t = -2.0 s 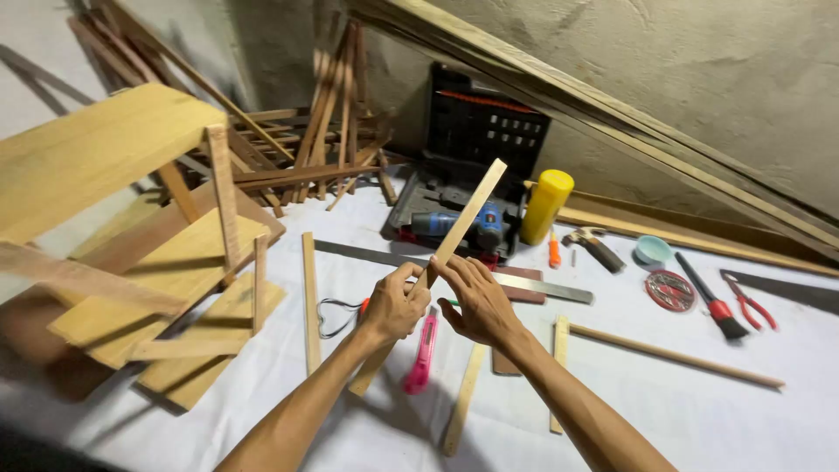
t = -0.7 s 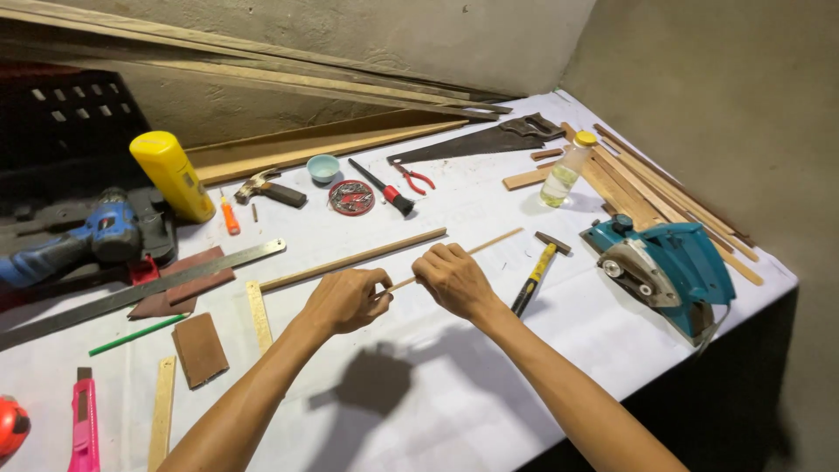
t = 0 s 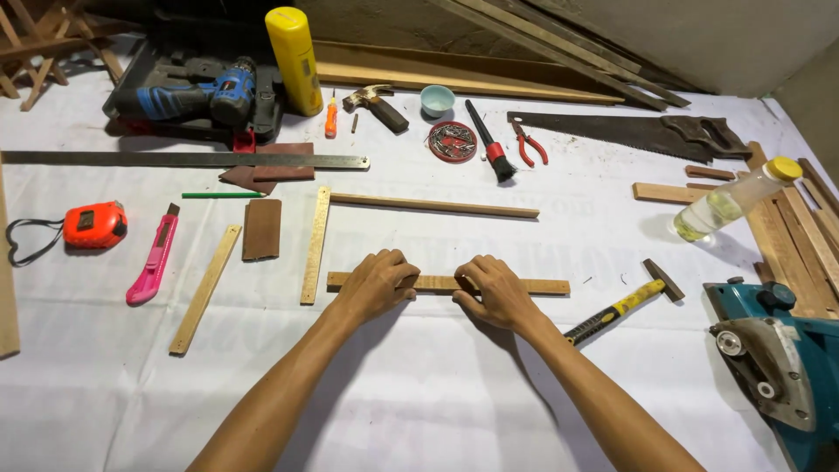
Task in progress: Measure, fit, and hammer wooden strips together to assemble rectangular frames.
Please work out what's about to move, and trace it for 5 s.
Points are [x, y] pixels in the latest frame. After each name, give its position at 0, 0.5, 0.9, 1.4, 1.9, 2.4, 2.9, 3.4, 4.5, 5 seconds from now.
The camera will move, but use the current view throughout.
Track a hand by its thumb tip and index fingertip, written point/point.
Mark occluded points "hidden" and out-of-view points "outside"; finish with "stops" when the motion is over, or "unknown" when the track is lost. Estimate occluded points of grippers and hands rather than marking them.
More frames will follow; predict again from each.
short pale wooden strip: [316, 245] [316, 245] [316, 245] [314, 241] [195, 244] [174, 290] [174, 278] [174, 278] hidden hidden
left hand: [414, 297]/[412, 279] [405, 301]/[407, 291] [339, 269]/[339, 257] [319, 251]/[312, 215] [198, 257]/[212, 226] [178, 283]/[182, 268] [251, 223]/[229, 232] [442, 234]/[424, 234] outside outside
right hand: [455, 295]/[461, 280] [449, 301]/[449, 284] [389, 275]/[376, 249] [322, 292]/[327, 236] [236, 289]/[223, 238] [211, 303]/[186, 265] [302, 236]/[282, 197] [478, 278]/[483, 234] outside outside

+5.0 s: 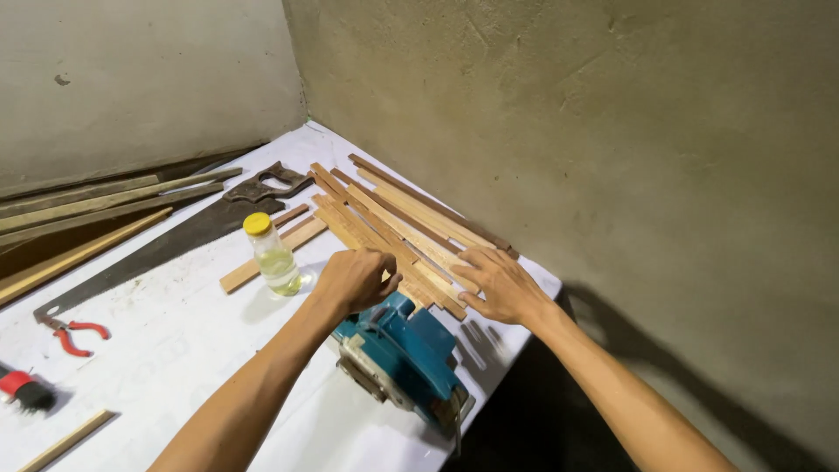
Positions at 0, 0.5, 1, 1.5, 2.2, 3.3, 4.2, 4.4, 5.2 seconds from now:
short dark wooden piece: [290, 215] [290, 215] [290, 215] [285, 214] [300, 220] [324, 236] outside outside outside
short dark wooden piece: [296, 227] [296, 227] [296, 227] [296, 227] [307, 220] [333, 234] outside outside outside
left hand: [394, 275]/[385, 276] [375, 256]/[366, 259] [352, 239]/[346, 238] [286, 219]/[280, 215] [297, 220]/[283, 214] [316, 238]/[327, 233] outside outside outside
right hand: [464, 297]/[454, 270] [437, 240]/[430, 220] [393, 226]/[381, 213] [329, 208]/[319, 199] [313, 207]/[298, 200] [329, 215]/[310, 196] outside outside outside

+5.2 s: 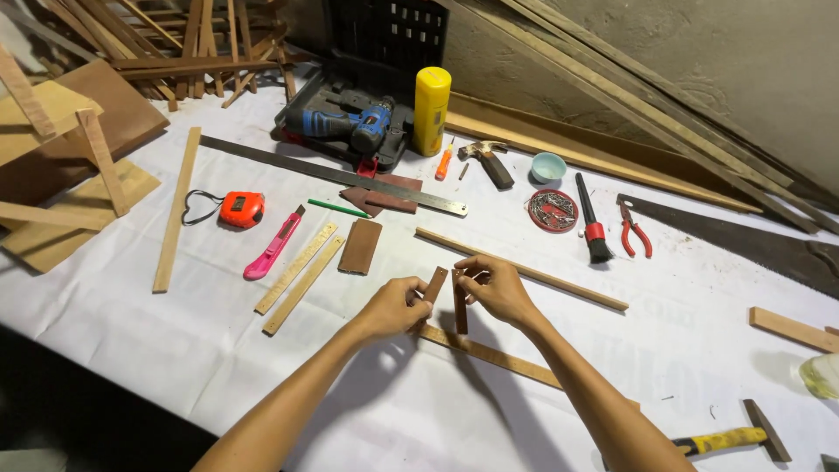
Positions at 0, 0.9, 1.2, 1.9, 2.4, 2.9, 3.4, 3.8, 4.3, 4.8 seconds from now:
long wooden strip: [520, 269] [531, 286] [530, 288] [532, 286] [533, 287] [531, 286] [522, 283] stops
short dark wooden piece: [430, 296] [409, 266] [407, 264] [412, 260] [414, 261] [413, 257] [414, 270] stops
short dark wooden piece: [460, 302] [443, 300] stops
left hand: [430, 306]/[431, 303] [410, 270]/[409, 260] [407, 268]/[407, 256] [413, 273]/[411, 264] [413, 259]/[414, 255] [414, 256]/[414, 248] [421, 275]/[414, 267] [421, 276]/[415, 258] [420, 251]/[425, 245] [422, 250]/[424, 245]
right hand: [460, 279]/[456, 266] [443, 253]/[448, 249] [444, 258]/[448, 251] [448, 256]/[449, 241] [449, 258]/[449, 245] [446, 260]/[448, 248] [439, 261]/[441, 248] stops

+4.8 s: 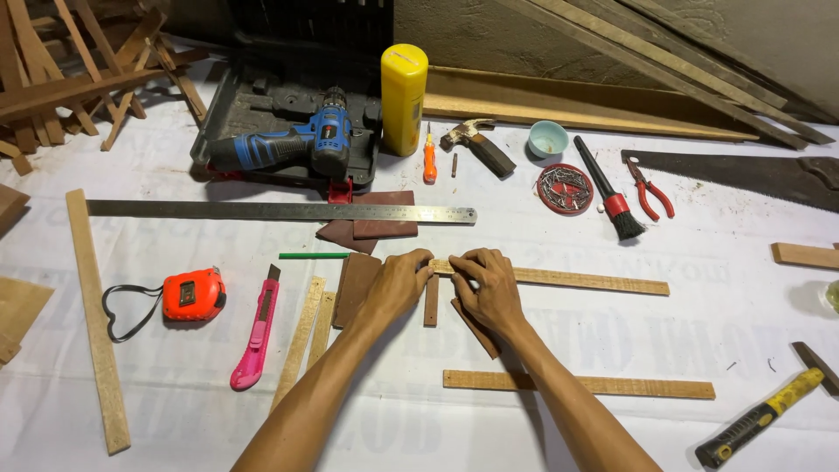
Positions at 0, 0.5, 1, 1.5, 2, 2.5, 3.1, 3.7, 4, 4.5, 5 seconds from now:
small metal nail: hidden hidden hidden hidden hidden [573, 176] [466, 225] [441, 259] stops
left hand: [434, 269]/[431, 259] [430, 272]/[425, 254] [485, 274]/[473, 270] [551, 192]/[549, 192] [554, 189]/[560, 185] [575, 179]/[571, 178] [464, 231]/[468, 221] [436, 260]/[436, 255] [438, 253]/[439, 249] [440, 253]/[442, 250] [438, 261]/[441, 258]
right hand: [455, 276]/[452, 260] [456, 280]/[453, 262] [518, 268]/[520, 255] [574, 206]/[574, 199] [571, 193]/[574, 196] [576, 176]/[570, 180] [470, 225]/[465, 231] [451, 275]/[453, 256] [451, 275]/[454, 256] [454, 269]/[453, 254] [450, 278]/[451, 259]

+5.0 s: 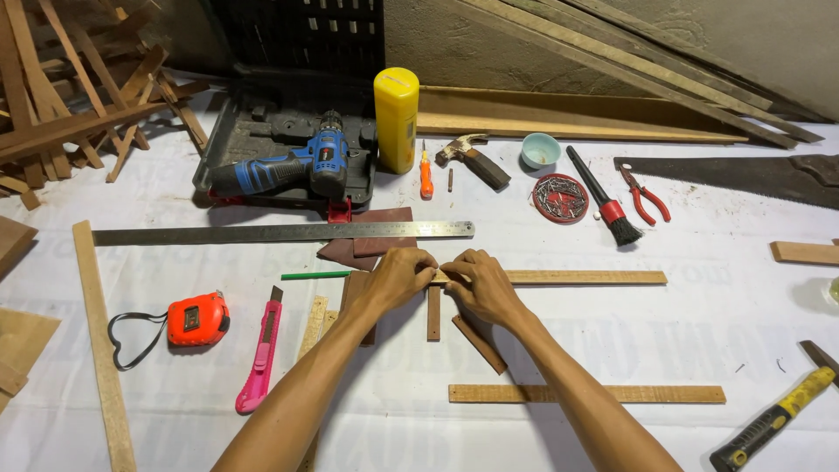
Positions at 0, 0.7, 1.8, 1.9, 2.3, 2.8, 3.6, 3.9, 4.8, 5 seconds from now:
hammer with yellow and black handle: [781, 410] [781, 410] [781, 410] [781, 410] [781, 410] [781, 410] [680, 395] [678, 396] [458, 363] [402, 365]
left hand: [432, 271]/[434, 269] [433, 277]/[437, 273] [418, 265]/[423, 265] [417, 275]/[420, 273] [510, 308]/[512, 275] [736, 385]/[741, 353] [811, 398]/[797, 367] [798, 391]/[784, 370] [527, 330]/[513, 305] [458, 325]/[442, 303]
right hand: [445, 288]/[444, 269] [446, 286]/[443, 269] [454, 293]/[450, 257] [464, 298]/[457, 262] [563, 335]/[569, 294] [785, 422]/[810, 379] [834, 386]/[836, 357] [833, 381]/[833, 353] [540, 298]/[535, 266] [480, 300]/[470, 267]

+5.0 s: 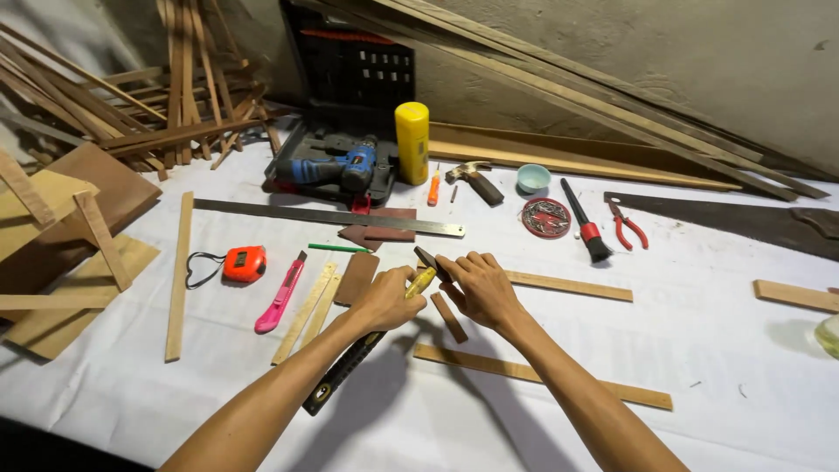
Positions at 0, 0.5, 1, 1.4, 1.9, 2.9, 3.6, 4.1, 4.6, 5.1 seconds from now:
short dark wooden piece: [414, 292] [414, 292] [414, 292] [414, 292] [414, 292] [415, 281] [414, 276] [413, 271] stops
hammer with yellow and black handle: [376, 333] [343, 291] [353, 287] [352, 287] [330, 280] [323, 278] stops
left hand: [419, 299]/[414, 284] [386, 276]/[392, 258] [399, 276]/[404, 258] [393, 275]/[399, 263] [371, 279]/[373, 266] [421, 292]/[408, 279] [410, 283]/[412, 276] [406, 275]/[407, 273] [408, 265]/[416, 254] [413, 271]/[420, 252]
right hand: [445, 286]/[439, 257] [440, 274]/[441, 262] [441, 276]/[442, 268] [441, 277]/[441, 268] [440, 274]/[441, 266] [447, 268]/[444, 254] [447, 268]/[434, 248] [440, 261]/[431, 250] [430, 255]/[426, 248] [426, 260]/[429, 257]

